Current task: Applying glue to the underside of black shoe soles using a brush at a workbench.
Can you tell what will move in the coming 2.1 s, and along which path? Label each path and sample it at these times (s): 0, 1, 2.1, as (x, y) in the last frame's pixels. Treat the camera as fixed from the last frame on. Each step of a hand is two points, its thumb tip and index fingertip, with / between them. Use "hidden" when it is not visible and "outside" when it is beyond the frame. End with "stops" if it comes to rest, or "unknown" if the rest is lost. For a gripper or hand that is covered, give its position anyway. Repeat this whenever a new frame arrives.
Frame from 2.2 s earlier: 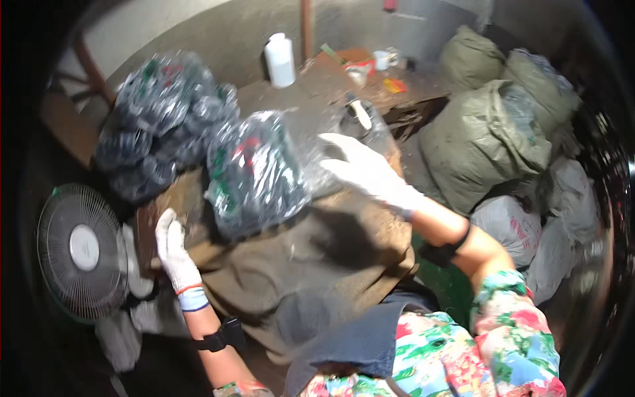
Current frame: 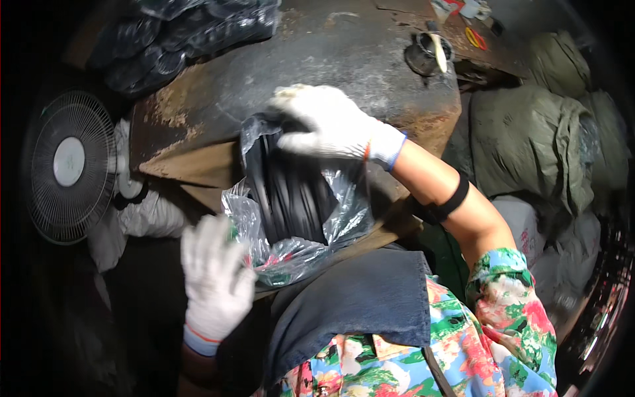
clear plastic bag with green print: (296, 213) (289, 224) (316, 200)
left hand: (246, 269)/(243, 246) (246, 144)/(249, 104) (264, 106)/(263, 104)
right hand: (296, 136)/(283, 103) (270, 147)/(271, 138) (319, 95)/(327, 93)

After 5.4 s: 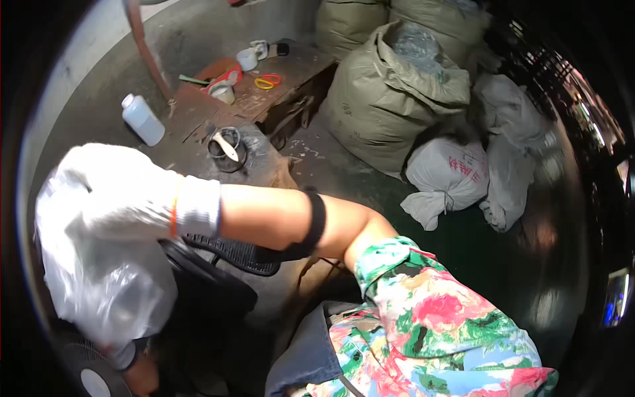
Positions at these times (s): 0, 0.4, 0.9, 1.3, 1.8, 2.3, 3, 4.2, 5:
clear plastic bag with green print: (104, 263) (139, 289) (459, 33) (412, 49) stops
glue brush with pale handle: (224, 145) (224, 145) (224, 145) (224, 145) (224, 145) (234, 129) (241, 109) (203, 148) (234, 263)
black shoe sole: hidden hidden hidden hidden (176, 308) (174, 309) (155, 310) (208, 241) (186, 247)
left hand: (96, 317)/(94, 289) (230, 247)/(215, 192) (192, 276)/(177, 247) (158, 346)/(145, 331) (171, 338)/(164, 330) (180, 328)/(173, 322) (153, 342)/(158, 313) (177, 262)/(214, 236) (161, 258)/(188, 234)
right hand: (76, 236)/(70, 183) (170, 188)/(140, 168) (485, 41)/(490, 39) (436, 84)/(439, 81) unknown

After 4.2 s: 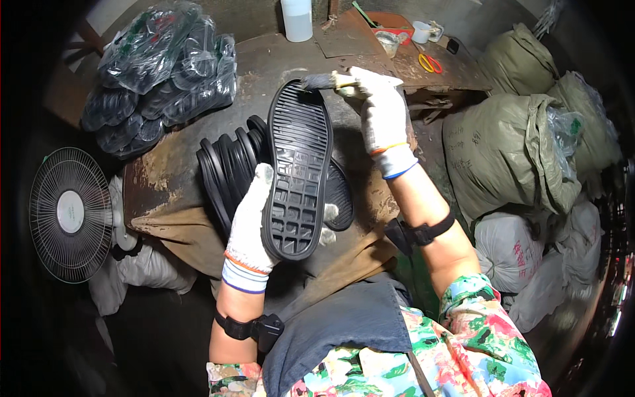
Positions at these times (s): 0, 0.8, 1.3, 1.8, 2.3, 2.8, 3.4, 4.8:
glue brush with pale handle: (345, 81) (316, 210) (340, 152) (341, 140) (336, 118) (331, 116) (307, 152) (308, 142)
black shoe sole: (299, 169) (272, 160) (284, 171) (295, 182) (302, 193) (297, 193) (290, 179) (264, 140)
left hand: (254, 169)/(307, 168) (239, 155)/(284, 150) (257, 175)/(277, 162) (260, 180)/(306, 187) (263, 185)/(315, 190) (256, 177)/(312, 176) (255, 174)/(304, 168) (269, 192)/(273, 178)
right hand: (351, 83)/(349, 73) (312, 218)/(308, 201) (330, 158)/(322, 147) (336, 144)/(330, 135) (326, 127)/(321, 115) (320, 122)/(315, 114) (306, 161)/(300, 153) (304, 154)/(295, 141)

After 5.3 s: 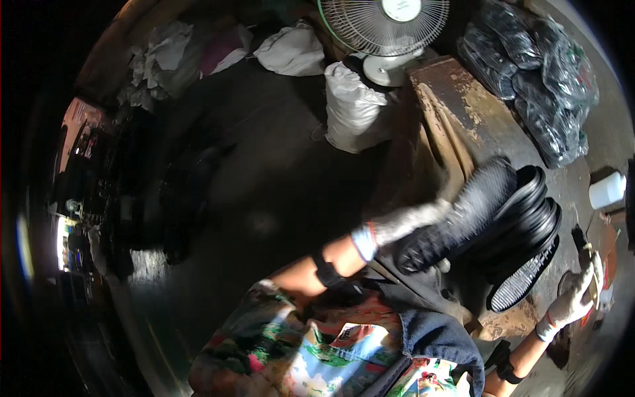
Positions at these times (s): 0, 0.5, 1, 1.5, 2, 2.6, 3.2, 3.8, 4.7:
glue brush with pale handle: (587, 260) (587, 286) (593, 322) (580, 298) (578, 292) (581, 308) (595, 282) (583, 262) (578, 292)
black shoe sole: (554, 222) (554, 222) (554, 222) (545, 230) (536, 223) (583, 169) (594, 256) (576, 280) (584, 275)
left hand: (439, 210)/(454, 230) (259, 104)/(282, 92) (505, 180)/(510, 170) (490, 189)/(508, 197) (492, 187)/(498, 192) (525, 123)/(537, 113) (557, 206)/(566, 243) (540, 224)/(547, 265) (547, 230)/(545, 244)
right hand: (591, 271)/(597, 258) (583, 303)/(592, 292) (595, 324)/(600, 317) (578, 292)/(577, 294) (583, 291)/(580, 290) (584, 311)/(585, 304) (589, 291)/(594, 287) (583, 262)/(586, 251) (575, 288)/(581, 281)

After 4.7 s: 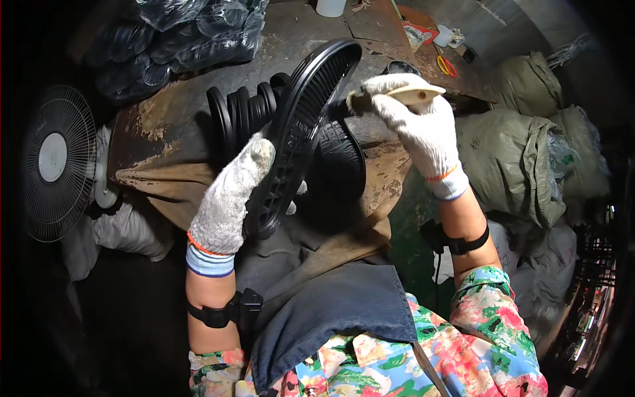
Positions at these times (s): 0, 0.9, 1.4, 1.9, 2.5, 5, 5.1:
glue brush with pale handle: (382, 98) (369, 67) (329, 81) (276, 206) (283, 187) (406, 70) (413, 71)
black shoe sole: (300, 137) (298, 147) (297, 145) (268, 114) (249, 116) hidden hidden
black shoe sole: (220, 119) (220, 119) (220, 119) (220, 119) (220, 119) (181, 145) (185, 136)
left hand: (248, 145)/(282, 135) (246, 138)/(309, 134) (253, 139)/(314, 132) (214, 126)/(276, 107) (216, 150)/(243, 125) (144, 157)/(194, 124) (143, 149)/(203, 111)
right hand: (371, 103)/(368, 88) (353, 68)/(351, 59) (327, 91)/(319, 80) (307, 219)/(278, 209) (272, 198)/(269, 181) (408, 72)/(406, 66) (417, 73)/(412, 65)

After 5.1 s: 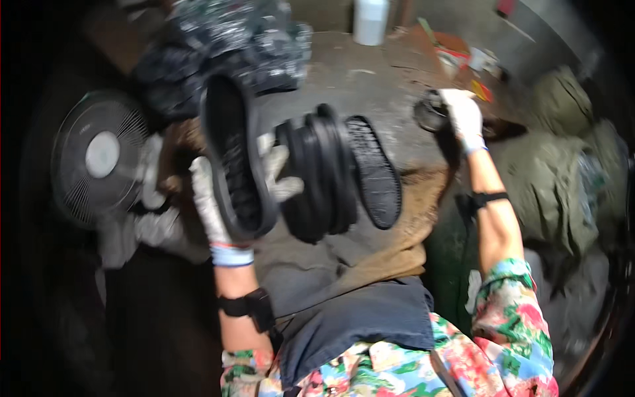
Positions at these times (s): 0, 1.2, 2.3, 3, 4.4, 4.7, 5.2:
glue brush with pale handle: (443, 98) (356, 188) (388, 115) (342, 134) (312, 210) (380, 138) (348, 105)
black shoe sole: (236, 157) (328, 162) (339, 184) (318, 188) (269, 156) (304, 180) (167, 309)
left hand: (198, 164)/(252, 137) (292, 157)/(334, 150) (296, 175)/(343, 183) (285, 173)/(337, 171) (252, 175)/(267, 163) (322, 198)/(327, 184) (162, 317)/(180, 296)
right hand: (447, 100)/(442, 93) (349, 192)/(351, 170) (371, 122)/(369, 113) (340, 142)/(333, 132) (299, 223)/(292, 208) (373, 149)/(365, 139) (347, 112)/(337, 103)

